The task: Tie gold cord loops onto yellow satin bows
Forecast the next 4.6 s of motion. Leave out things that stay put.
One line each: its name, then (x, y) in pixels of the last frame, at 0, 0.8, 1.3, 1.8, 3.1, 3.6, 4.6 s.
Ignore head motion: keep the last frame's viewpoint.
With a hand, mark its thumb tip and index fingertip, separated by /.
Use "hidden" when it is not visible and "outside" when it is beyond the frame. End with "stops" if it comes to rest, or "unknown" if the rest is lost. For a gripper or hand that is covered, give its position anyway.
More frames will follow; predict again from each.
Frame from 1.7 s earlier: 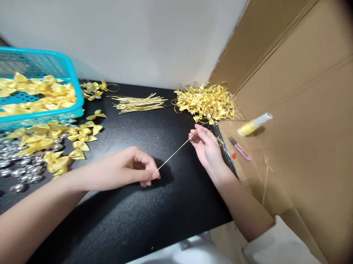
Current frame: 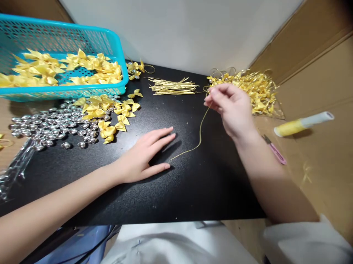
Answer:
gold cord with needle: (200, 136) (202, 121) (194, 131) (194, 128) (190, 129) stops
pink thread snips: (275, 151) (275, 151) (275, 151) (275, 151) (274, 147) (277, 144) (213, 153)
left hand: (170, 162)/(178, 136) (199, 153)/(198, 168) (193, 144)/(209, 142) (191, 140)/(183, 152) (202, 154)/(196, 161) (203, 151)/(197, 161) (203, 150)/(196, 159)
right hand: (210, 90)/(207, 92) (203, 76)/(205, 77) (190, 156)/(201, 160) (198, 157)/(199, 163) (273, 150)/(279, 151) (269, 145)/(270, 143) (211, 155)/(211, 156)

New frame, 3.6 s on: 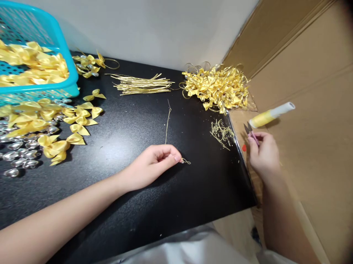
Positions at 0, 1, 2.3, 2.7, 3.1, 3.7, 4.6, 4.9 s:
gold cord with needle: (167, 133) (166, 133) (165, 134) (165, 135) (166, 135) (165, 135) (169, 169) (174, 173)
pink thread snips: (253, 136) (193, 158) (214, 163) (199, 168) (203, 168) (248, 136) (251, 140) (251, 140)
left hand: (182, 156)/(178, 167) (182, 155)/(176, 166) (182, 159)/(178, 168) (183, 160)/(178, 170) (182, 160)/(179, 169) (183, 163)/(180, 171) (202, 234)/(196, 231) (199, 257)/(192, 247)
right hand: (247, 138)/(247, 136) (192, 158)/(193, 159) (199, 157)/(196, 156) (187, 163)/(184, 165) (188, 163)/(185, 161) (242, 138)/(240, 135) (172, 136)/(164, 139) (177, 119)/(176, 124)

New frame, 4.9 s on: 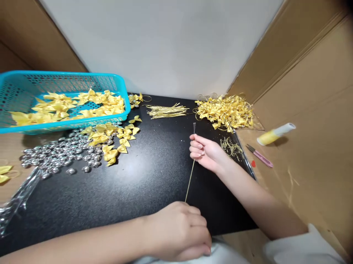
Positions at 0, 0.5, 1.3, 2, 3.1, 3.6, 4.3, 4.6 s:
gold cord with needle: (190, 178) (205, 153) (209, 166) (220, 164) (193, 169) (192, 171) (220, 165) hidden
yellow satin bow: (109, 153) (109, 153) (109, 153) (180, 147) (189, 153) stops
left hand: (213, 258)/(206, 250) (184, 233)/(196, 214) (107, 154)/(115, 145) (174, 149)/(167, 146) (188, 158)/(182, 157) (187, 159)/(183, 157) (185, 163)/(185, 165) (185, 163)/(185, 164)
right hand: (192, 136)/(192, 139) (240, 113)/(239, 114) (210, 142)/(212, 147) (194, 154)/(193, 160) (190, 162)/(195, 167) (190, 164)/(197, 169) (190, 164)/(193, 169) (190, 166)/(194, 170)

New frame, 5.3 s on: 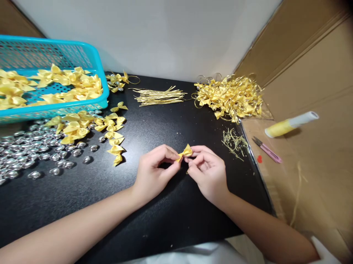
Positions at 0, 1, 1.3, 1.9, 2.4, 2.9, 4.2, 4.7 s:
gold cord with needle: hidden (224, 165) (218, 159) stops
left hand: (180, 161)/(179, 165) (178, 158)/(176, 158) (179, 159)/(175, 161) (181, 161)/(176, 165) stops
right hand: (187, 165)/(192, 172) (189, 162)/(189, 167) (191, 163)/(198, 176) (189, 165)/(198, 179) (187, 165)/(194, 178) (184, 167)/(189, 175) (190, 168)/(199, 182) (191, 170)/(201, 182)

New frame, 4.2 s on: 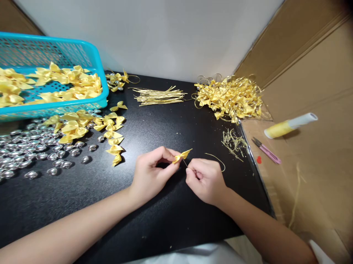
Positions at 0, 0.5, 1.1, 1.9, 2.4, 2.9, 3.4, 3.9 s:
gold cord with needle: (220, 161) (220, 161) (220, 161) (221, 162) (221, 161) (221, 161) (206, 169) (225, 166)
yellow satin bow: (182, 156) (182, 156) (182, 156) (183, 158) (182, 157) (186, 164) (186, 162) (182, 165)
left hand: (178, 162)/(174, 166) (179, 162)/(175, 167) (179, 163)/(175, 167) (180, 164)/(177, 169) (179, 163)/(175, 168) (182, 168)/(178, 175) (181, 168)/(181, 175) (181, 165)/(181, 173)
right hand: (190, 169)/(199, 182) (191, 170)/(200, 183) (189, 170)/(198, 183) (189, 167)/(197, 182) (190, 170)/(201, 183) (190, 169)/(198, 182) (191, 158)/(188, 158) (185, 160)/(185, 165)

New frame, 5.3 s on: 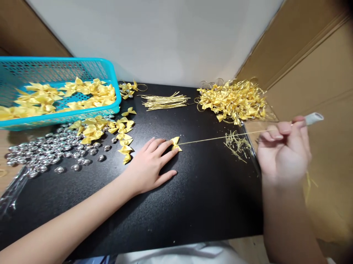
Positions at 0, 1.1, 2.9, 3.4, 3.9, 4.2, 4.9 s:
gold cord with needle: (232, 136) (191, 147) (191, 146) (147, 124) (173, 130) (192, 134) (248, 145)
yellow satin bow: (176, 144) (169, 145) (169, 145) (198, 154) (195, 158) (193, 163) (192, 155)
small silver bell bead: (101, 158) (165, 160) (178, 168) (191, 154) stops
left hand: (174, 169)/(178, 151) (162, 162)/(164, 159) (175, 165)/(176, 166) unknown
right hand: (291, 119)/(290, 127) (177, 171)/(181, 172) (177, 173)/(176, 167) (191, 156)/(189, 154) (195, 153)/(193, 144) (214, 143)/(212, 144) (351, 113)/outside

